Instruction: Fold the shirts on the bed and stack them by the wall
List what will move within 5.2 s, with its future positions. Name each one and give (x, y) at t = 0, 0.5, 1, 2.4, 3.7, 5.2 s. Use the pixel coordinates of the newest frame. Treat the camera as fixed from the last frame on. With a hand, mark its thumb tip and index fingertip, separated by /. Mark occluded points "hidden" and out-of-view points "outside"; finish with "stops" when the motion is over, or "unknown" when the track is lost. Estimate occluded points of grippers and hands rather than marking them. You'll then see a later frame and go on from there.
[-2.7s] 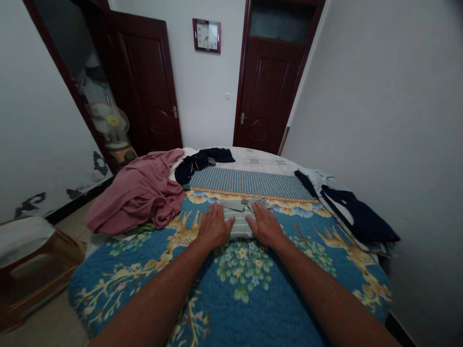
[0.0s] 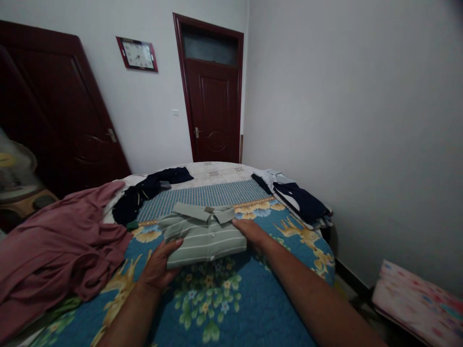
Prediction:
green striped polo shirt: (205, 238) (217, 242) (250, 232) (270, 172) (272, 177) (272, 177)
pink T-shirt: (58, 255) (58, 255) (58, 255) (58, 255) hidden (167, 245)
left hand: (185, 241)/(186, 229) (193, 242)/(195, 233) (200, 243)/(199, 238) (195, 239)/(193, 238) unknown
right hand: (230, 222)/(229, 229) (234, 225)/(231, 224) (265, 218)/(262, 219) (279, 174)/(283, 171) (236, 221)/(234, 216) (204, 256)/(195, 244)

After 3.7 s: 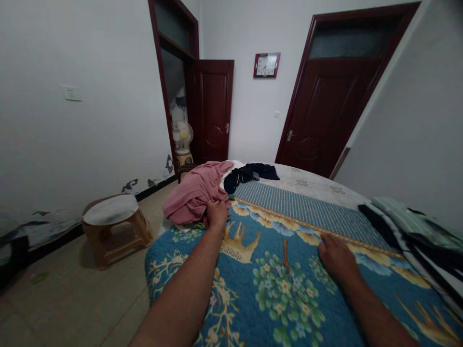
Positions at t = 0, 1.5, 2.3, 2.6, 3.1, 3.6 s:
pink T-shirt: hidden (252, 222) (289, 246) (283, 240) (285, 245) (296, 241)
right hand: (322, 244)/(319, 236) (284, 254)/(277, 238) (307, 234)/(300, 229) (294, 232)/(291, 240) (290, 247)/(282, 232) (351, 232)/(340, 228)

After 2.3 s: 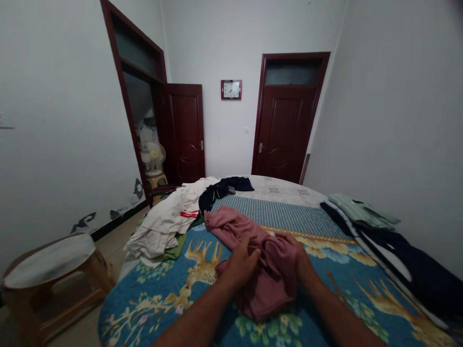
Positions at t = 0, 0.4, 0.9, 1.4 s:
left hand: (261, 249)/(262, 238) (270, 274)/(272, 242) (260, 256)/(262, 248) (256, 250)/(259, 243)
right hand: (279, 242)/(273, 238) (268, 242)/(267, 250) (266, 259)/(258, 244) (310, 232)/(303, 229)

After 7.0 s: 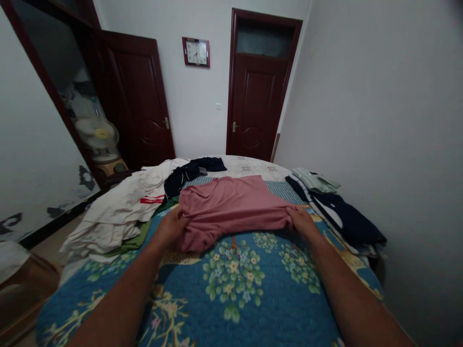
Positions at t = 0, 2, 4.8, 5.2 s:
pink T-shirt: (233, 207) (236, 219) (234, 218) (232, 220)
left hand: (189, 222)/(190, 219) (181, 242)/(171, 249) (168, 236)/(164, 229) (159, 233)/(156, 224)
right hand: (284, 210)/(282, 212) (301, 221)/(294, 209) (302, 218)/(300, 214) (300, 214)/(298, 213)

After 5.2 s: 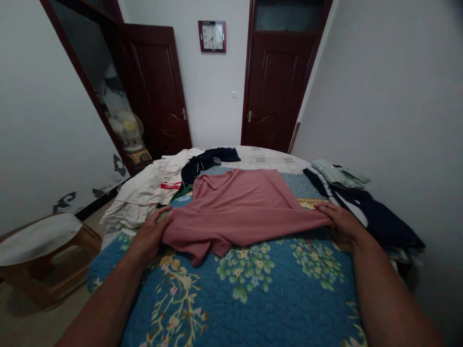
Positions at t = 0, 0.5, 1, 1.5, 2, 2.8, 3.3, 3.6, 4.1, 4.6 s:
pink T-shirt: (242, 208) (244, 212) (233, 217) (244, 114) (241, 189) (240, 187) (244, 193) (244, 196) (244, 199) (251, 200)
left hand: (175, 215)/(173, 207) (168, 215)/(168, 204) (179, 185)/(178, 176) (170, 82)/(178, 80) (194, 192)/(192, 187) (195, 194)/(193, 184) (190, 208)/(185, 201) (201, 215)/(187, 199) (193, 214)/(184, 203) (205, 231)/(206, 223)
right hand: (316, 208)/(313, 207) (339, 214)/(335, 214) (308, 183)/(306, 181) (342, 114)/(347, 104) (313, 201)/(311, 199) (315, 200)/(315, 197) (328, 207)/(325, 203) (321, 214)/(316, 213) (325, 219)/(318, 215) (325, 219)/(321, 220)

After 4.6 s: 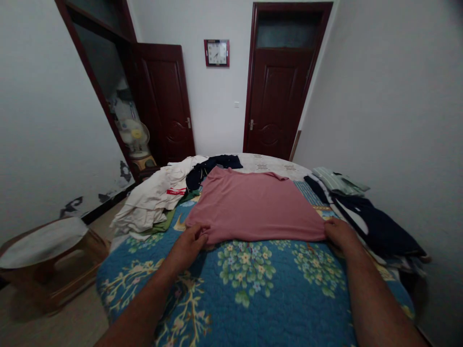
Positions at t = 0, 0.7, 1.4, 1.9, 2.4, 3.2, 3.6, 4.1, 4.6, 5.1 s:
pink T-shirt: (253, 206) (247, 208) (251, 209) (251, 208) (252, 209) (253, 210) (245, 206) (245, 205) (243, 205) (241, 207)
left hand: (209, 235)/(211, 228) (201, 246)/(200, 243) (215, 253)/(214, 258) (213, 262)/(221, 248) (213, 266)/(212, 265) (186, 225)/(186, 218) (218, 281)/(226, 253) (221, 244)/(223, 243) unknown
right hand: (326, 226)/(323, 226) (330, 229)/(329, 230) (263, 240)/(260, 237) (240, 243)/(239, 248) (235, 257)/(231, 252) (239, 262)/(234, 260) (234, 248)/(235, 249) (240, 246)/(239, 242) (299, 240)/(296, 237) (334, 241)/(331, 239)

